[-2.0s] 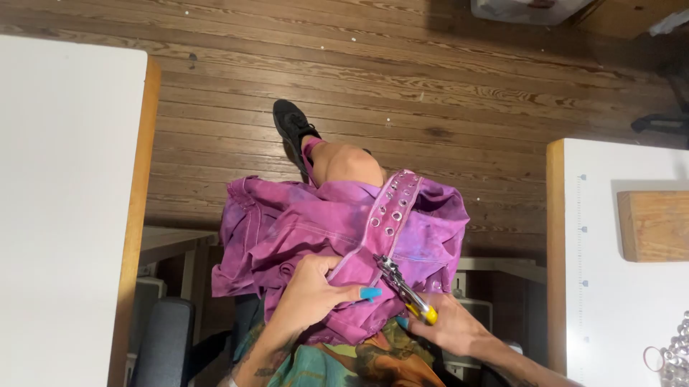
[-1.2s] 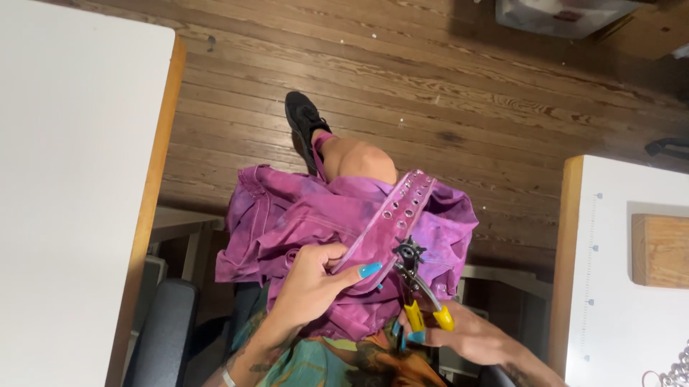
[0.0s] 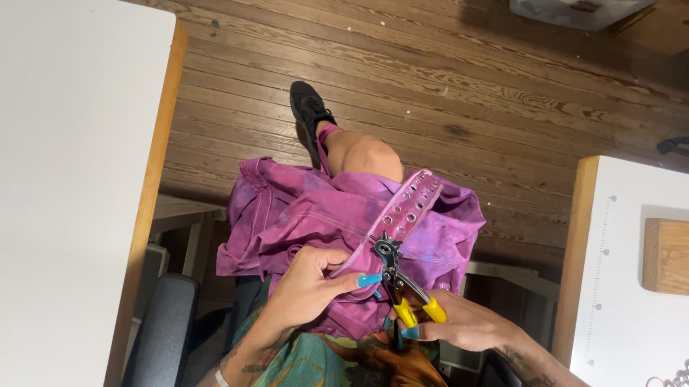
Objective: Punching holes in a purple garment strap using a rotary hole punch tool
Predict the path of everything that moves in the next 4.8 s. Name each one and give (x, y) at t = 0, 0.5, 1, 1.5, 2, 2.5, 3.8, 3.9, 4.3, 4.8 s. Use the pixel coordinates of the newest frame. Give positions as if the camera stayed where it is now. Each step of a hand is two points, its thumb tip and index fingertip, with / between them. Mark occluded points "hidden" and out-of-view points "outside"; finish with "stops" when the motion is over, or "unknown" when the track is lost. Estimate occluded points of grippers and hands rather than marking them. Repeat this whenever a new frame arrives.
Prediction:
rotary hole punch with yellow handles: (403, 284) (404, 286) (403, 292) (390, 292) (445, 283) (430, 303) (400, 295) stops
purple garment with eyelet strap: (351, 236) (353, 241) (354, 243) (351, 245) (363, 245) (368, 244) (358, 240) stops
left hand: (372, 278)/(365, 283) (374, 280)/(377, 272) (379, 281)/(346, 290) (423, 311)/(395, 318) (390, 275)/(384, 261) (395, 284)/(368, 287) (366, 286)/(356, 288) (362, 286)/(359, 283) (359, 285)/(366, 279) (363, 287)/(364, 287)
right hand: (423, 337)/(401, 328) (411, 334)/(411, 332) (387, 337)/(405, 334) (377, 322)/(386, 328) (417, 328)/(426, 322) (416, 352)/(447, 358) (399, 333)/(409, 338) (397, 331)/(406, 335) (405, 333)/(420, 337) (399, 334)/(401, 333)

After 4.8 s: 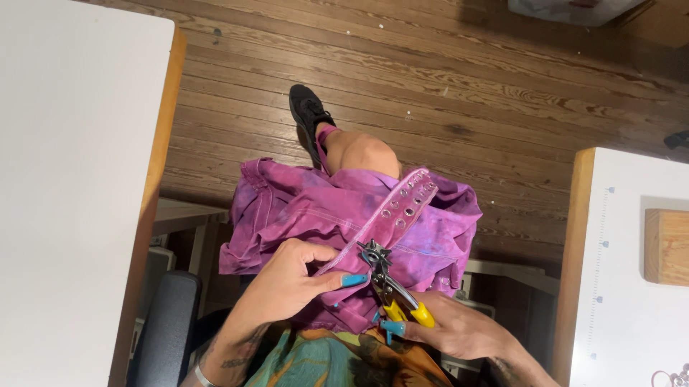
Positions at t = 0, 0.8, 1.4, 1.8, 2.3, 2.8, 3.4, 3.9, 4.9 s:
rotary hole punch with yellow handles: (392, 288) (391, 291) (391, 292) (408, 309) (414, 302) (430, 295) (417, 278) (420, 285) (412, 286)
left hand: (356, 277)/(358, 278) (350, 279)/(358, 276) (417, 290)/(413, 284) (430, 305)/(421, 297) (434, 307)/(427, 292) (382, 282)/(359, 282) (351, 271)/(329, 257) (365, 218)/(363, 231) (371, 269)/(363, 263)
right hand: (393, 325)/(396, 324) (388, 334)/(387, 313) (387, 316)/(389, 307) (383, 343)/(408, 333) (381, 327)/(385, 306) (405, 326)/(395, 328) (408, 316)/(405, 320) (422, 323)/(422, 334) (410, 326)/(397, 328)

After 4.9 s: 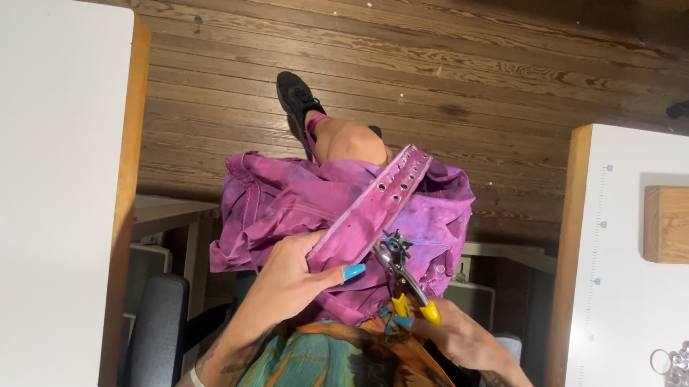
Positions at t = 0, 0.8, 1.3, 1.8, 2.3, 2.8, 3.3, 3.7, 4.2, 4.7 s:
rotary hole punch with yellow handles: (404, 279) (394, 277) (392, 277) (389, 278) (390, 293) (396, 290) (409, 275) (432, 261) (446, 251) (418, 262)
purple garment with eyelet strap: (344, 232) (343, 231) (340, 232) (339, 233) (338, 235) (334, 237) (339, 238) (342, 240) (354, 243) (354, 233)
left hand: (358, 267)/(350, 260) (354, 272)/(354, 265) (353, 271)/(353, 261) (352, 272)/(350, 264) (361, 285)/(325, 280) (361, 295)/(349, 291) (359, 266)/(311, 280) (355, 259)/(336, 212) (382, 204)/(375, 164) (391, 255)/(342, 257)
right hand: (403, 321)/(390, 324) (385, 321)/(392, 328) (382, 323)/(377, 322) (386, 323)/(376, 324) (373, 338)/(390, 343) (365, 321)/(395, 334) (379, 314)/(400, 326) (395, 298)/(404, 301) (408, 289)/(416, 294) (391, 308)/(391, 302)

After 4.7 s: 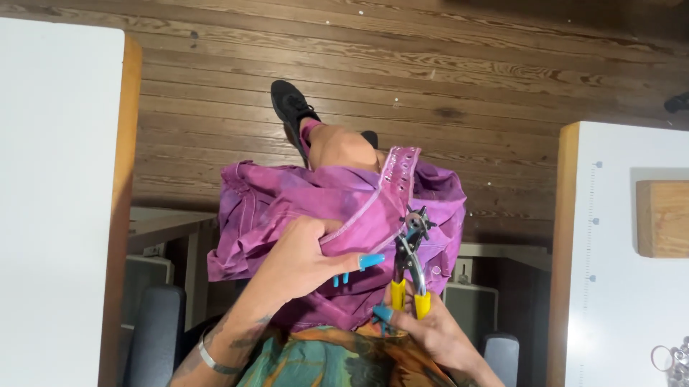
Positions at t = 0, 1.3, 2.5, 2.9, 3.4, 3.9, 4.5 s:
rotary hole punch with yellow handles: (410, 264) (374, 272) (361, 275) (362, 277) (366, 280) (371, 291) (378, 292)
purple garment with eyelet strap: (342, 238) (311, 238) (308, 237) (309, 237) (305, 240) (310, 241) (325, 245)
left hand: (379, 258)/(331, 261) (322, 273)/(329, 263) (318, 267)/(335, 254) (320, 267)/(334, 263) (317, 271)/(319, 282) (327, 284)/(327, 292) (330, 264)/(315, 280)
right hand: (385, 311)/(385, 305) (378, 318)/(381, 316) (363, 339)/(368, 332) (354, 342)/(365, 327) (366, 336)/(377, 326) (346, 329)/(374, 328) (361, 343)/(344, 314)

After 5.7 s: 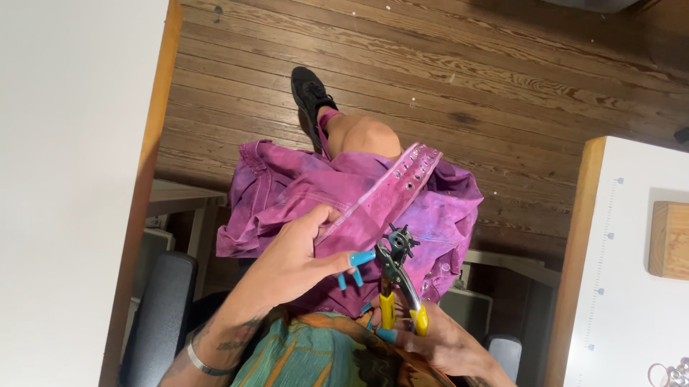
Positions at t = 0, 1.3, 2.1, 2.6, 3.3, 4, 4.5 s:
rotary hole punch with yellow handles: (398, 281) (390, 277) (386, 277) (388, 276) (390, 282) (400, 267) (412, 238)
purple garment with eyelet strap: (351, 226) (349, 224) (346, 224) (347, 223) (347, 226) (351, 221) (361, 214)
left hand: (356, 260)/(344, 235) (362, 254)/(359, 229) (359, 256)/(364, 232) (359, 255)/(366, 233) (359, 259)/(363, 239) (380, 249)/(363, 244) (379, 230)/(350, 231)
right hand: (389, 333)/(383, 322) (375, 324)/(375, 326) (376, 326)/(364, 322) (375, 329)/(356, 308) (373, 335)/(379, 331) (372, 306)/(392, 318) (388, 293)/(392, 284)

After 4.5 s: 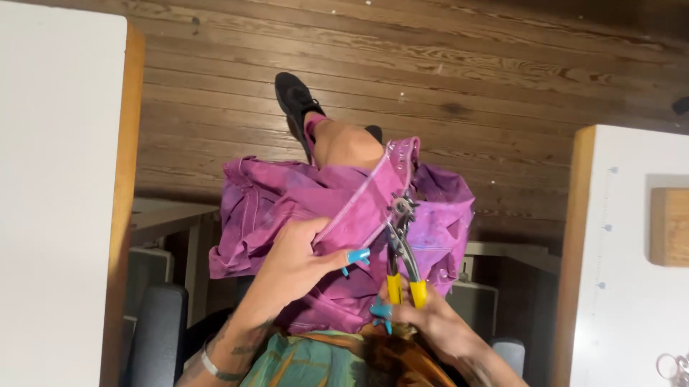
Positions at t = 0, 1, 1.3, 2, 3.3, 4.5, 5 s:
rotary hole punch with yellow handles: (403, 253) (408, 280) (406, 269) (403, 266) (394, 262) (401, 261) (396, 250)
purple garment with eyelet strap: (344, 236) (339, 225) (337, 226) (333, 225) (324, 229) (315, 229) (312, 228)
left hand: (365, 252)/(334, 256) (356, 246)/(339, 257) (357, 251)/(333, 259) (354, 250)/(340, 255) (346, 253)/(335, 255) (336, 247)/(324, 261) (327, 240)/(329, 237)
right hand: (382, 311)/(386, 302) (411, 330)/(394, 314) (408, 323)/(398, 313) (408, 314)/(406, 308) (394, 296)/(418, 305) (413, 314)/(395, 307) (394, 293)/(415, 294)

